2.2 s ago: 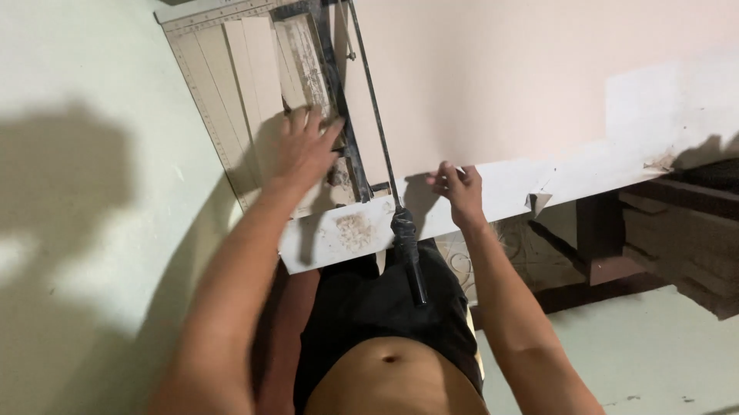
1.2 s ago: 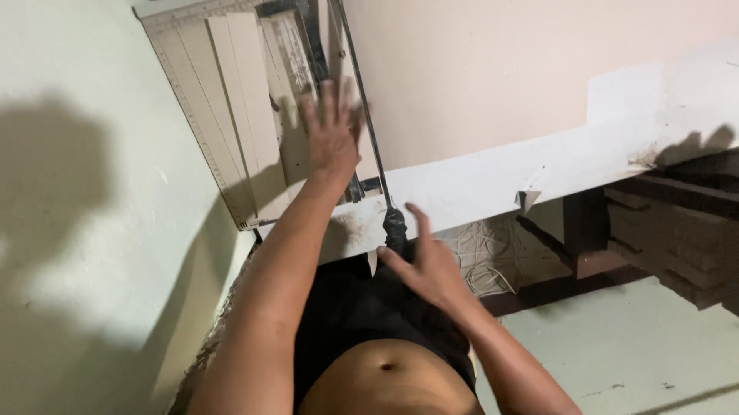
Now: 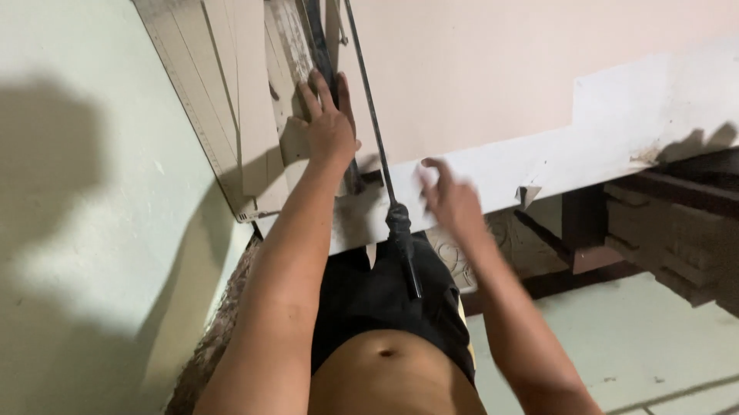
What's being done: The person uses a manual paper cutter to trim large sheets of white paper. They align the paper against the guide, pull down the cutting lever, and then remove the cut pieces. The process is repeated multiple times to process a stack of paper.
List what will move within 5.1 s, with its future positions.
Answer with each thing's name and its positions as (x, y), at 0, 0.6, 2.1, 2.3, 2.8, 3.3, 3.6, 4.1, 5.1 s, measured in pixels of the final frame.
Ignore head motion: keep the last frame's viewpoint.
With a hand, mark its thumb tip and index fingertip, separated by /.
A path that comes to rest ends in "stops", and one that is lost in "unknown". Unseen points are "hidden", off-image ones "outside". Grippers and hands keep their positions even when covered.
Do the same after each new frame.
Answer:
black paper cutter lever: (391, 196) (382, 176) (394, 195) (388, 193) (385, 181) (393, 194) stops
beige paper sheet: (456, 67) (456, 67) (456, 67) (456, 67) (456, 67) (456, 67) (452, 77) (440, 63) (440, 63)
left hand: (354, 145)/(340, 75) (357, 144)/(340, 75) (359, 148)/(335, 78) (359, 145)/(340, 74) (358, 149)/(345, 78) (345, 184)/(343, 189) (285, 165)/(298, 154) (360, 147)/(346, 83) (376, 145)/(371, 135)
right hand: (414, 181)/(425, 169) (381, 216)/(394, 188) (419, 176)/(428, 161) (376, 236)/(401, 189) (393, 226)/(397, 189) (462, 142)/(472, 148) (456, 157)/(459, 161) (425, 160)/(425, 169) (398, 248)/(420, 199)

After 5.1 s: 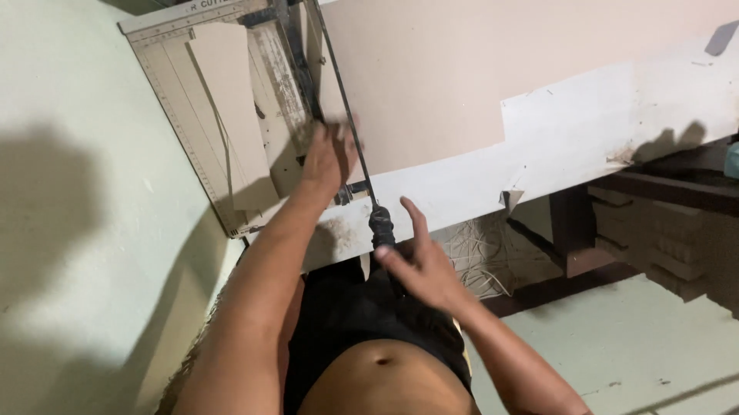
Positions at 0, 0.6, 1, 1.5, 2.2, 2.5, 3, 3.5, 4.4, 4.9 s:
beige paper sheet: (416, 76) (404, 92) (401, 89) (407, 89) (406, 95) (387, 92) (387, 85) (387, 85) (395, 79) (394, 105)
left hand: (358, 158)/(353, 149) (303, 163)/(306, 140) (344, 167)/(324, 105) (344, 167)/(327, 102) (286, 187)/(286, 191) (338, 162)/(328, 116) (341, 164)/(323, 102) (341, 165)/(325, 104) (280, 162)/(267, 138) (264, 137)/(215, 111)
right hand: (379, 252)/(400, 205) (418, 171)/(418, 172) (402, 162)/(395, 182) (376, 234)/(382, 200) (427, 173)/(428, 178) (403, 168)/(402, 172) (355, 245)/(383, 198) (375, 227)/(380, 198) (363, 183)/(358, 162) (420, 175)/(421, 187)

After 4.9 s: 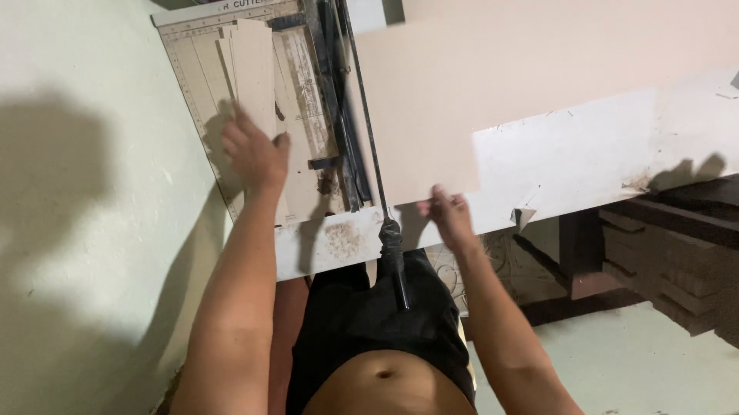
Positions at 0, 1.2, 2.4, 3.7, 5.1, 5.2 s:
beige paper sheet: (416, 113) (398, 105) (398, 105) (383, 116) (383, 95) (382, 95)
beige paper strip: hidden hidden hidden hidden (341, 118) (313, 117)
left hand: (283, 135)/(238, 106) (364, 169)/(356, 121) (359, 172)/(345, 112) (324, 166)/(326, 143) (353, 202)/(353, 204) (336, 203)/(340, 205)
right hand: (435, 184)/(434, 195) (375, 261)/(401, 213) (429, 178)/(439, 152) (421, 181)/(425, 159) (397, 176)/(415, 167) (386, 177)/(416, 159)

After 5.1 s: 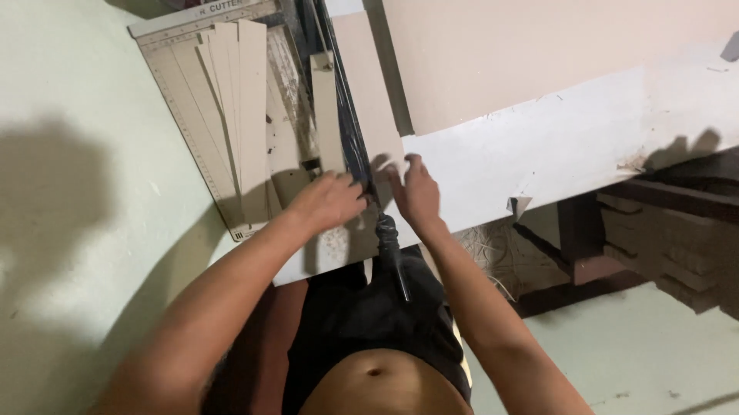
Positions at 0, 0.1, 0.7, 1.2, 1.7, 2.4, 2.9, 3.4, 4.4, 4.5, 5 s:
beige paper sheet: (369, 92) (368, 93) (379, 98) (352, 101) (359, 96) (359, 96) (359, 86) (341, 101) stops
pile of beige paper strips: (240, 118) (240, 118) (242, 115) (241, 112) (241, 112) (241, 112) (248, 110) (230, 113) (226, 130) stops
beige paper strip: (328, 118) (299, 119) (242, 117) (241, 116) (241, 116) (241, 116) hidden hidden hidden hidden hidden
beige paper strip: hidden hidden hidden hidden hidden (314, 119) (265, 98) hidden hidden hidden hidden
left hand: (345, 202)/(346, 204) (329, 204)/(333, 206) (287, 187)/(294, 180) (353, 164)/(334, 116) (349, 168)/(332, 109) (340, 199)/(338, 204) (287, 117)/(216, 86) (269, 158)/(209, 139) (348, 162)/(333, 109) stops
right hand: (388, 173)/(406, 163) (377, 175)/(407, 155) (406, 160)/(413, 140) (377, 162)/(383, 145) (371, 246)/(388, 209) (390, 162)/(402, 156) (382, 147)/(391, 137) (370, 156)/(366, 136) (366, 137)/(364, 145) (367, 147)/(364, 147) (380, 242)/(390, 205)

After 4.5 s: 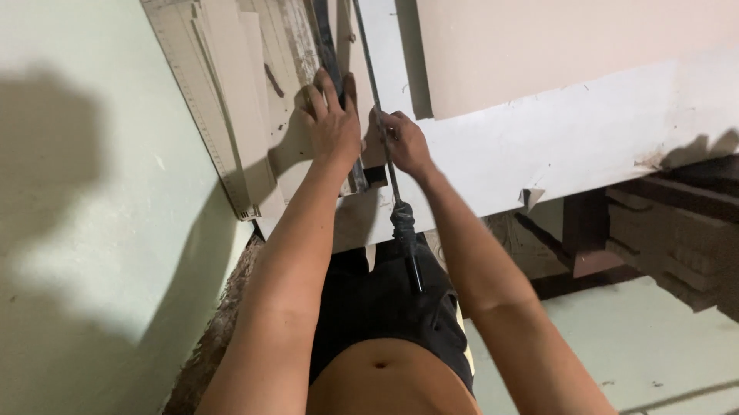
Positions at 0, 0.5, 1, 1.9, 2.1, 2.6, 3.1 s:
beige paper sheet: (360, 78) (356, 82) (366, 85) (199, 159) (209, 120) (233, 98) (235, 95)
left hand: (363, 143)/(345, 80) (361, 146)/(346, 80) (374, 110)/(337, 78) (189, 171)/(184, 173) (175, 103)/(146, 78) (292, 161)/(228, 146) (269, 175)/(228, 158)
right hand: (384, 129)/(379, 128) (390, 229)/(403, 191) (399, 275)/(424, 210) (504, 261)/(519, 228) (520, 269)/(528, 241) (426, 212)/(428, 183) (375, 195)/(371, 175)

